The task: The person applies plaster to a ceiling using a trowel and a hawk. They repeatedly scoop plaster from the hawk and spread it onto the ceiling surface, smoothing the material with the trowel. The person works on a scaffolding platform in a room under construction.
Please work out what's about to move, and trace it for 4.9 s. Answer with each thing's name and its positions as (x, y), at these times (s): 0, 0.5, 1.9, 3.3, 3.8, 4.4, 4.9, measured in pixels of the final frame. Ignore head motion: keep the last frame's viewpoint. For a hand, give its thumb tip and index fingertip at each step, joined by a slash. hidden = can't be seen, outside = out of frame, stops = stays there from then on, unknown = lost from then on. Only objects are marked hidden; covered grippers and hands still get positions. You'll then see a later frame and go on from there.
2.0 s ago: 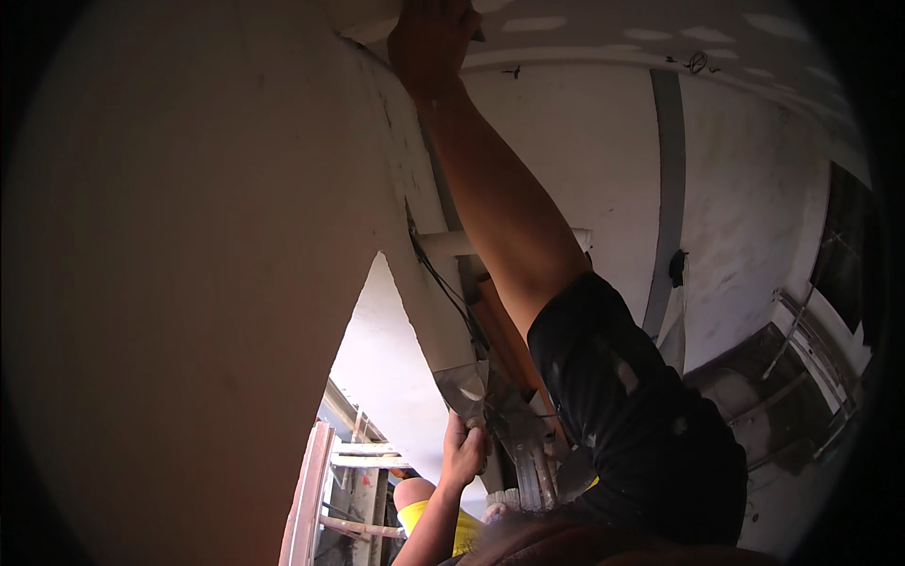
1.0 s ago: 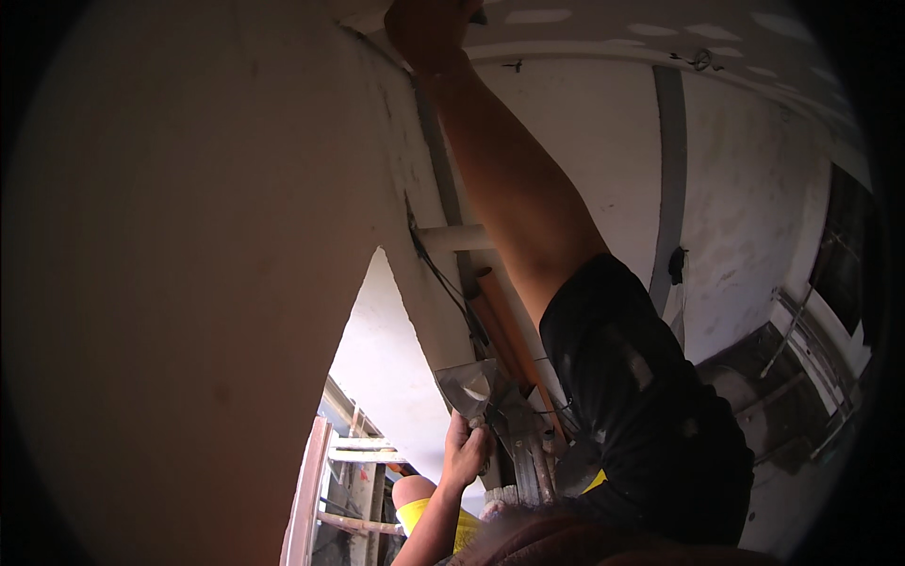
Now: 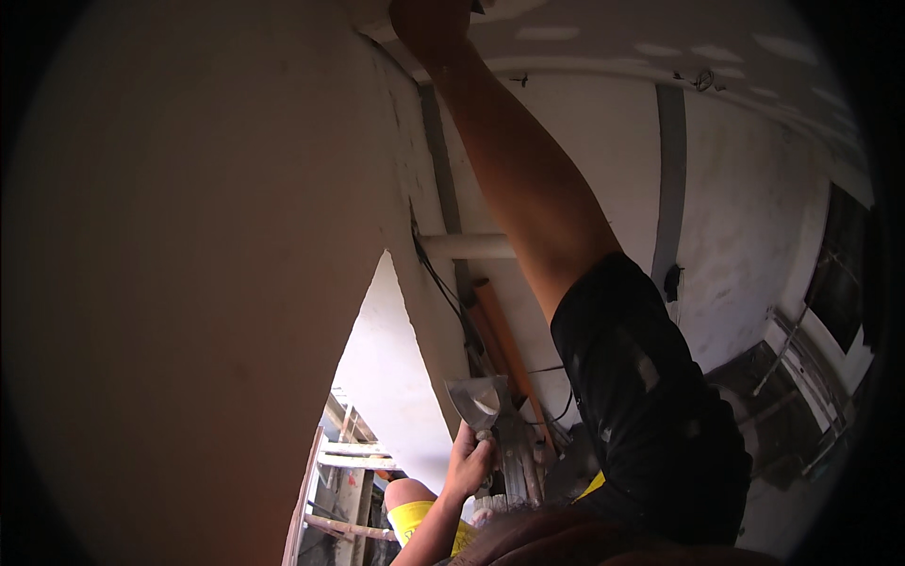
wide steel putty knife with yellow handle: (479, 410) (475, 414) (501, 430) (511, 386) (467, 350) (456, 345) (477, 345)
dark rectangular scraper blade: (474, 6) outside hidden (569, 333) (577, 339) (519, 361) (540, 222)
left hand: (489, 441)/(488, 417) (486, 444)/(485, 419) (507, 459)/(510, 435) (486, 423)/(512, 373) (485, 382)/(473, 348) (505, 371)/(475, 336) (481, 385)/(473, 339)
right hand: outside outside outside (563, 351)/(555, 325) (596, 348)/(584, 334) (545, 362)/(528, 347) (561, 224)/(546, 210)

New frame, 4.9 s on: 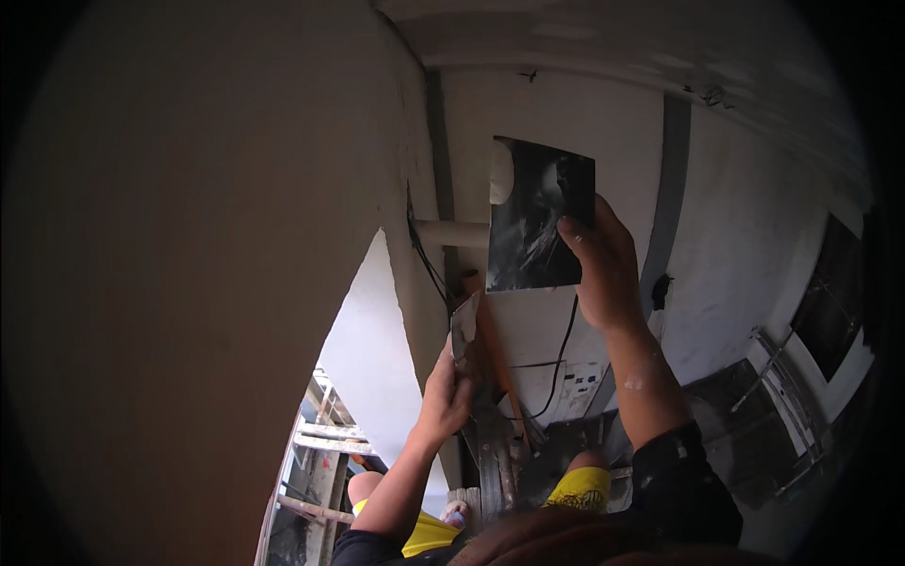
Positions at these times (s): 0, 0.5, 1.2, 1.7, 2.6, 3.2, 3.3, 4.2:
wide steel putty knife with yellow handle: (462, 337) (470, 378) (480, 396) (495, 420) stops
dark rectangular scraper blade: (540, 216) outside hidden hidden outside hidden hidden (391, 17)
left hand: (464, 378)/(459, 330) (475, 409)/(474, 377) (483, 430)/(484, 395) (495, 446)/(499, 423) stops
right hand: (563, 220)/(548, 206) outside outside outside outside outside outside (420, 22)/(401, 2)

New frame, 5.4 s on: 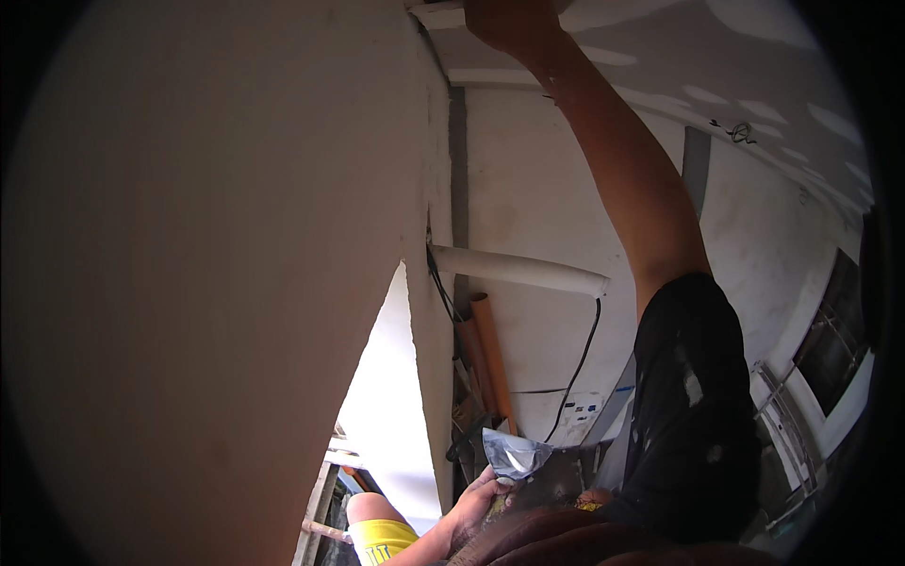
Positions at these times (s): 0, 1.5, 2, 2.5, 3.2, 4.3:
wide steel putty knife with yellow handle: (513, 463) (529, 448) (523, 442) (510, 433) (512, 437) (514, 441)
dark rectangular scraper blade: (445, 4) (582, 396) (568, 373) (504, 4) hidden outside
left hand: (507, 487)/(516, 466) (500, 480)/(528, 435) (504, 476)/(519, 423) (502, 463)/(517, 435) (495, 469)/(512, 442) (494, 470)/(512, 446)
right hand: outside (592, 411)/(587, 391) (588, 386)/(576, 371) (545, 46)/(527, 14) outside outside

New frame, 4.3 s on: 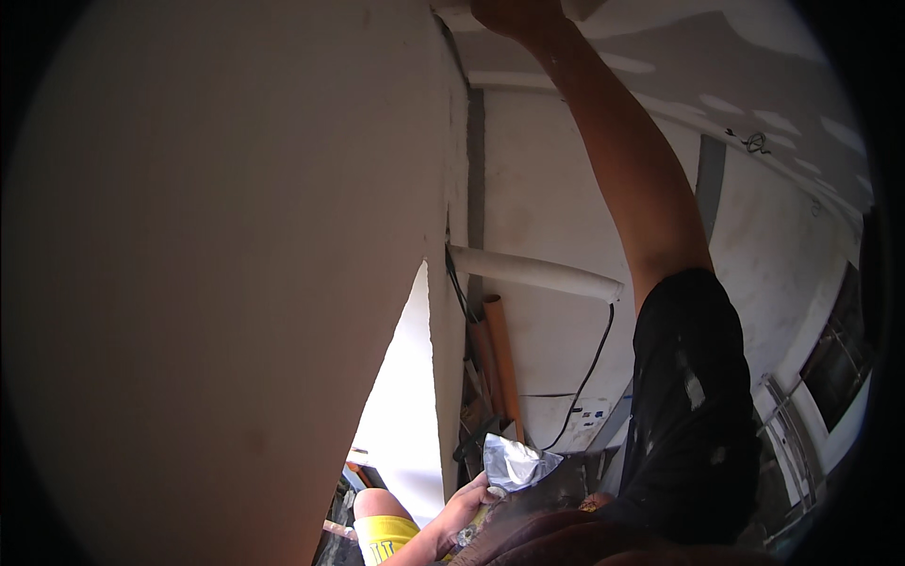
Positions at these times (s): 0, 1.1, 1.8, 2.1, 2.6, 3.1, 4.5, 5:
dark rectangular scraper blade: (455, 6) (574, 378) (566, 431) (598, 428) (617, 434) (622, 439) stops
right hand: outside (588, 388)/(575, 377) (573, 447)/(561, 434) (610, 441)/(606, 424) (637, 443)/(629, 427) (642, 451)/(635, 430) stops

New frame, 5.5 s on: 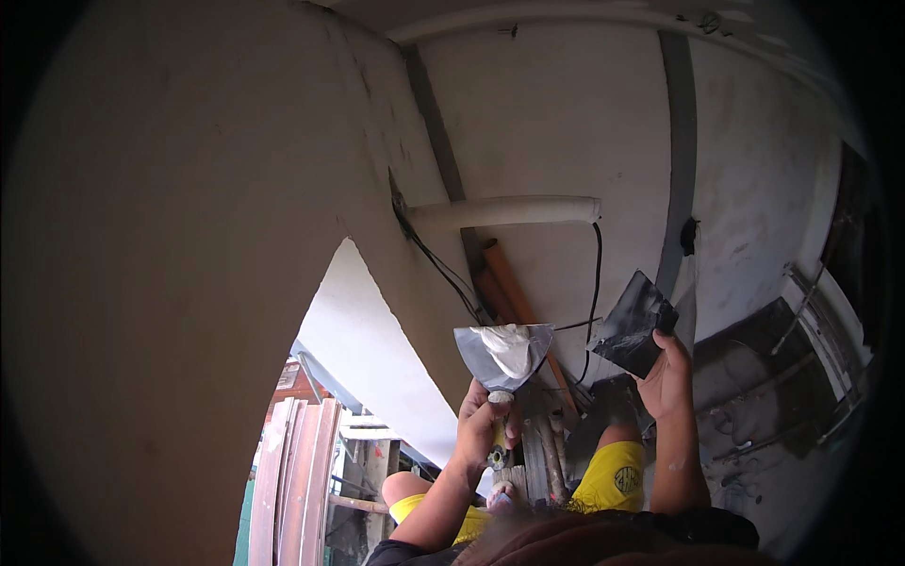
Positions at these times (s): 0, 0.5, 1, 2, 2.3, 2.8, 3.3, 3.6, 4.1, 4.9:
wide steel putty knife with yellow handle: (502, 369) (486, 356) (489, 337) (470, 390) (472, 391) (485, 390) (492, 382) (514, 351) (510, 332) (482, 326)
dark rectangular scraper blade: (633, 325) (570, 374) (539, 308) (367, 19) (363, 8) (440, 37) (526, 86) (574, 122) (553, 278) (518, 236)
left hand: (505, 403)/(506, 368) (511, 383)/(492, 352) (481, 388)/(484, 342) (478, 426)/(477, 395) (480, 428)/(480, 396) (490, 429)/(490, 395) (501, 419)/(502, 388) (500, 382)/(514, 343) (496, 367)/(507, 315) (484, 352)/(480, 311)
right hand: (660, 327)/(646, 306) (603, 372)/(588, 357) (567, 297)/(544, 279) outside outside outside outside (604, 124)/(589, 105) (567, 293)/(549, 275) (553, 218)/(526, 204)

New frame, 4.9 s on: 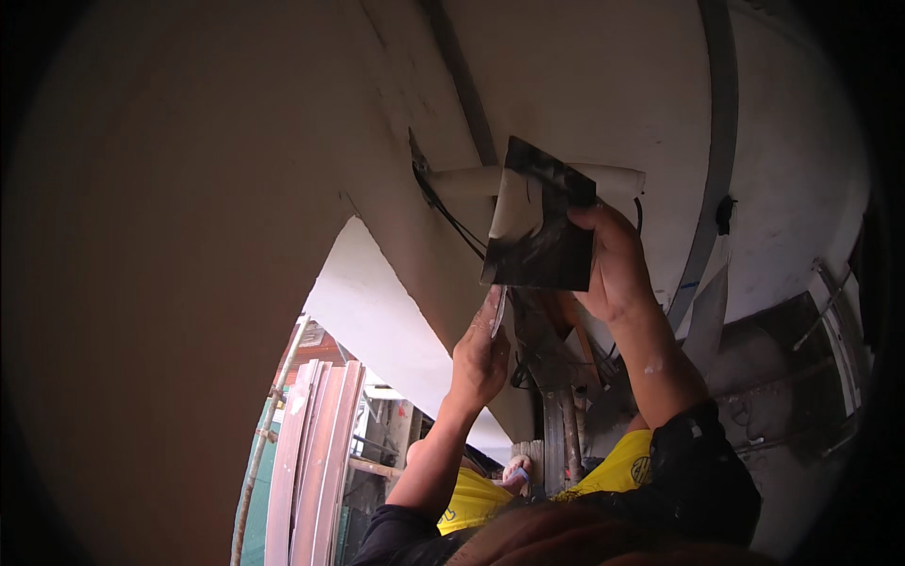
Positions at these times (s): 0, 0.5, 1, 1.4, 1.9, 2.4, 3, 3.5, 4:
wide steel putty knife with yellow handle: (499, 311) (478, 341) (475, 342) (482, 345) (482, 344) (482, 345) (489, 337) (532, 282) (497, 274)
dark rectangular scraper blade: (540, 219) outside outside outside outside outside outside (609, 72) (519, 174)
left hand: (500, 338)/(498, 296) (495, 367)/(494, 343) (494, 370)/(493, 357) (500, 375)/(501, 356) (502, 375)/(501, 357) (503, 378)/(502, 357) (508, 375)/(508, 355) (513, 327)/(541, 262) (475, 348)/(477, 242)
right hand: (582, 202)/(551, 183) outside outside outside outside outside outside (657, 75)/(627, 52) (569, 166)/(539, 151)

